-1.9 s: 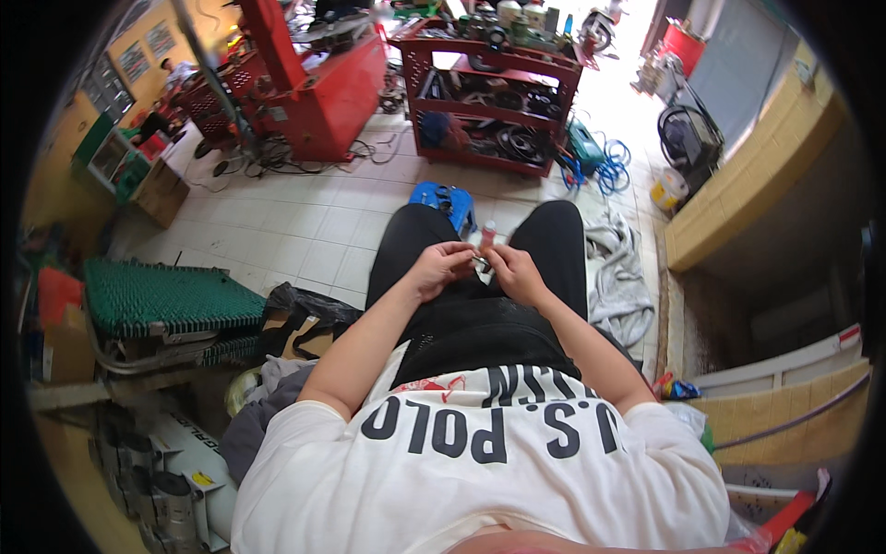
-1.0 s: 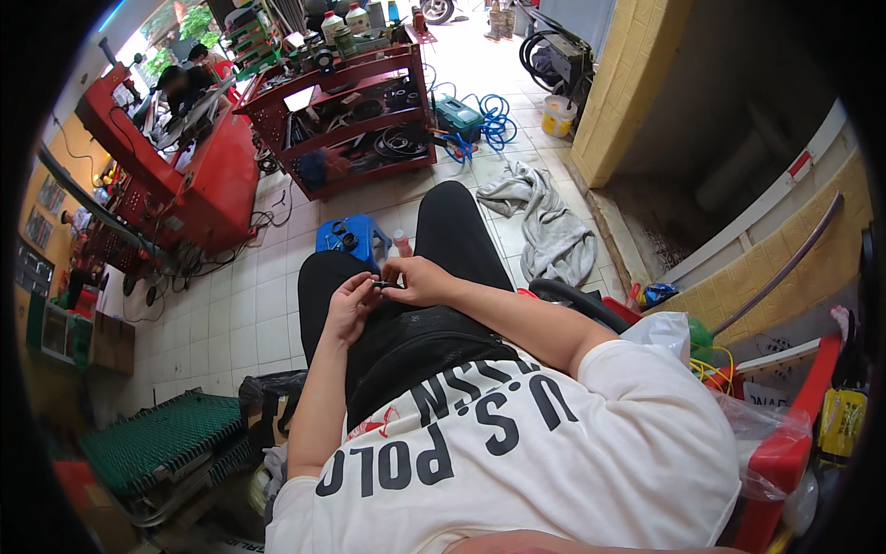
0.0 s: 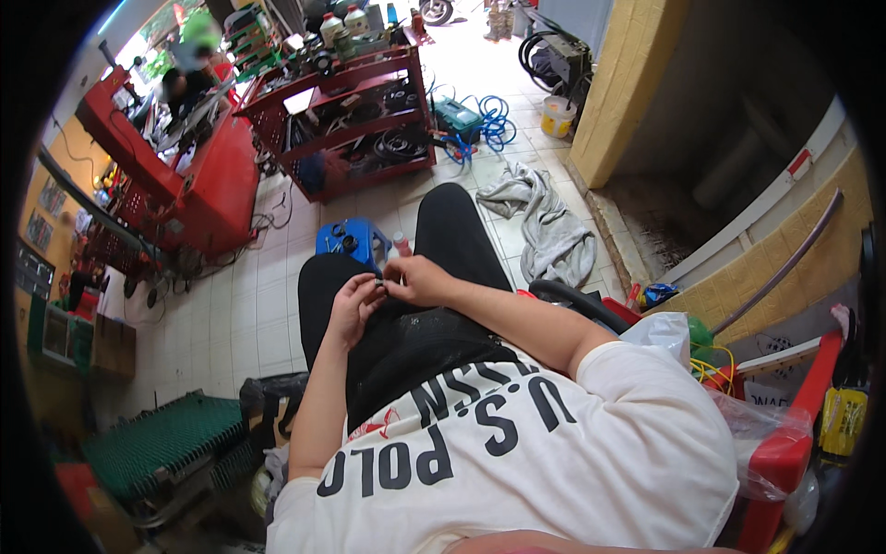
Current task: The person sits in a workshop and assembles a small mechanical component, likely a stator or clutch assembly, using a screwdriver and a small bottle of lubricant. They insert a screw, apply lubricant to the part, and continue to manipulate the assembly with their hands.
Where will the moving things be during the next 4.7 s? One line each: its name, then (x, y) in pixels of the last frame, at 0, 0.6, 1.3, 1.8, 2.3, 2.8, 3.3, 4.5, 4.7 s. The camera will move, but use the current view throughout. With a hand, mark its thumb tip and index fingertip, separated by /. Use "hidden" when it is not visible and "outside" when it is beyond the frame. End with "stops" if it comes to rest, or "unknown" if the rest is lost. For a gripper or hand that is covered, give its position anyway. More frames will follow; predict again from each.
small silver bolt with nut: (383, 284) (384, 280) (384, 277) (382, 276) (369, 266) (368, 274) (368, 273) (371, 283) (369, 284)
left hand: (370, 283)/(374, 276) (376, 280)/(377, 270) (376, 280)/(376, 272) (371, 277)/(373, 271) (356, 269)/(352, 254) (359, 288)/(354, 270) (358, 285)/(354, 266) (362, 293)/(359, 277) (369, 300)/(360, 278)
right hand: (388, 285)/(389, 277) (392, 286)/(390, 276) (389, 283)/(389, 274) (389, 281)/(387, 272) (382, 273)/(376, 259) (378, 281)/(372, 266) (379, 282)/(372, 266) (382, 286)/(374, 272) (381, 288)/(374, 274)

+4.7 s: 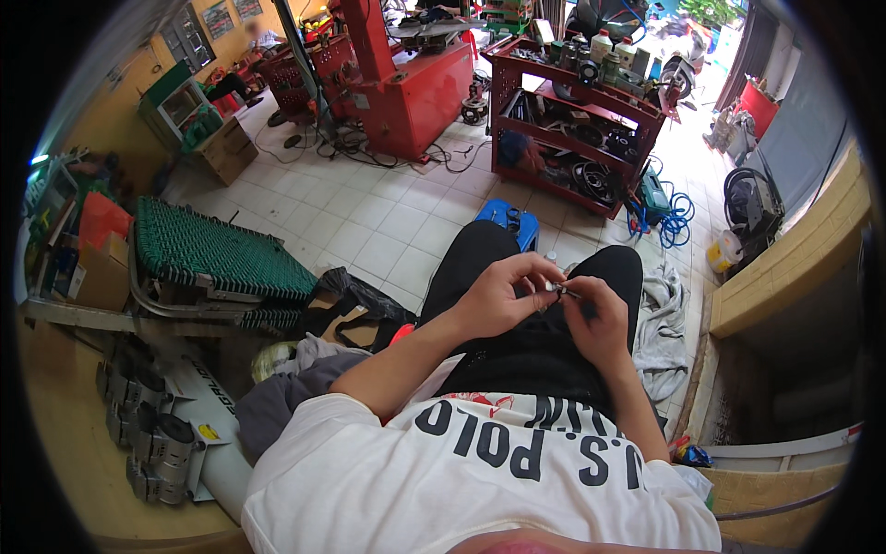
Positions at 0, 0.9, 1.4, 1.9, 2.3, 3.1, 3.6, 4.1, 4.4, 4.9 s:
small silver bolt with nut: (562, 288) (563, 285) (561, 290) (561, 290) (559, 290) (596, 224) (582, 184) (562, 167) (550, 181) (538, 184)
left hand: (556, 300)/(559, 277) (554, 285)/(556, 280) (553, 285)/(553, 287) (548, 276)/(549, 288) (548, 276)/(547, 298) (498, 166)/(513, 188) (504, 152)/(513, 165) (525, 151)/(528, 156) (510, 189)/(509, 193) (513, 224)/(512, 224)
right hand: (566, 298)/(572, 283) (565, 296)/(570, 281) (561, 301)/(567, 285) (562, 302)/(568, 286) (561, 303)/(565, 287) (609, 229)/(603, 228) (589, 180)/(586, 183) (566, 164)/(561, 165) (551, 182)/(545, 185) (540, 187)/(537, 189)

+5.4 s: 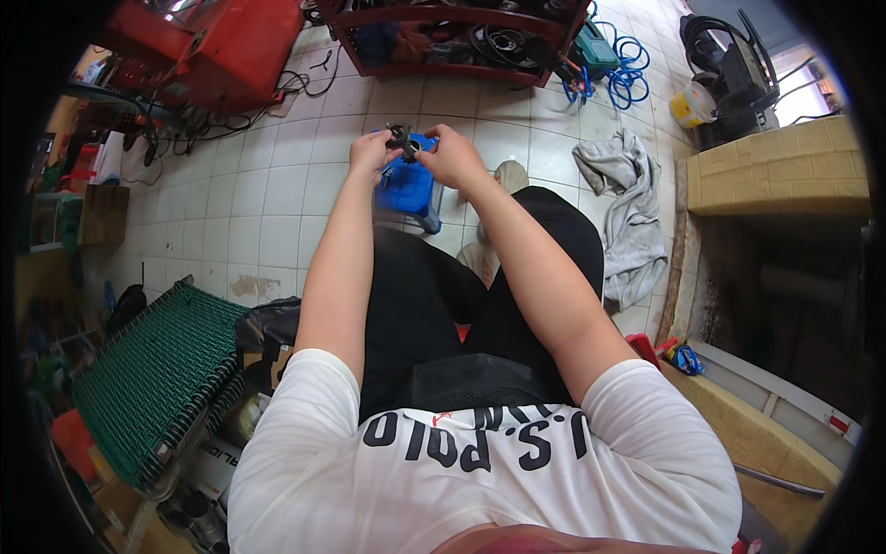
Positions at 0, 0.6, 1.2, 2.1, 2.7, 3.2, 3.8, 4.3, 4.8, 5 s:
black metal ring clamp bracket: (401, 141) (423, 131) (420, 124) (426, 124) (409, 133) (407, 133) (409, 132) (411, 136) (411, 133) (429, 128)
left hand: (388, 131)/(392, 133) (408, 122)/(415, 124) (404, 118)/(412, 119) (409, 119)/(417, 115) (399, 115)/(406, 126) (398, 113)/(404, 125) (397, 111)/(412, 119) (400, 114)/(414, 125) (396, 115)/(414, 124) (405, 131)/(409, 141)
right hand: (419, 155)/(430, 136) (432, 146)/(445, 126) (429, 139)/(442, 122) (422, 138)/(431, 133) (411, 145)/(414, 148) (410, 145)/(413, 148) (410, 144)/(414, 149) (410, 147)/(415, 151) (412, 144)/(419, 149) (423, 139)/(432, 145)

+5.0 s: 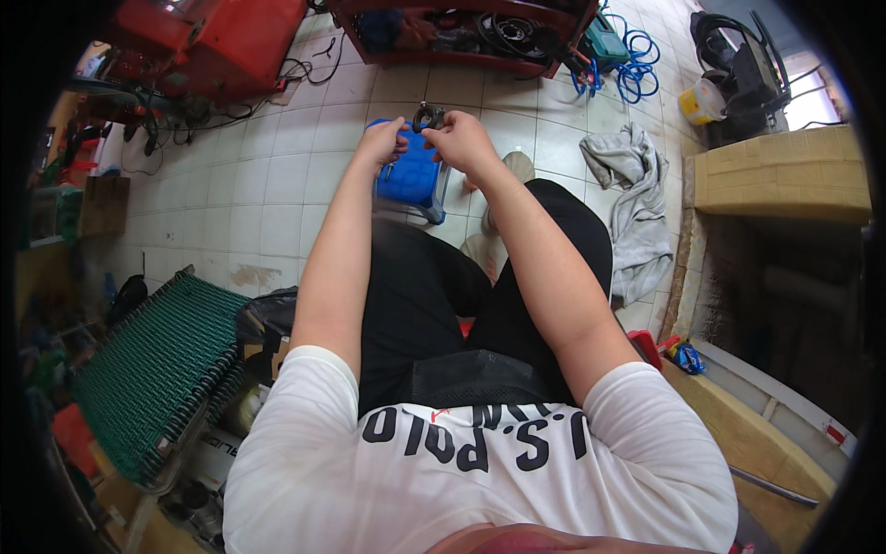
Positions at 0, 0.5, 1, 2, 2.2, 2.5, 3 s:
black metal ring clamp bracket: (428, 119) (426, 112) (412, 117) (422, 114) (420, 115) (416, 109) (419, 94)
left hand: (402, 121)/(407, 131) (388, 159)/(385, 152) (389, 156)/(392, 154) (403, 157)/(400, 142) (403, 156)/(404, 147) (406, 156)/(404, 148) (372, 87)/(373, 84)
right hand: (421, 130)/(430, 136) (417, 125)/(430, 128) (415, 132)/(427, 130) (416, 130)/(430, 133) (417, 130)/(429, 133) (416, 127)/(425, 127) (414, 116)/(426, 106)

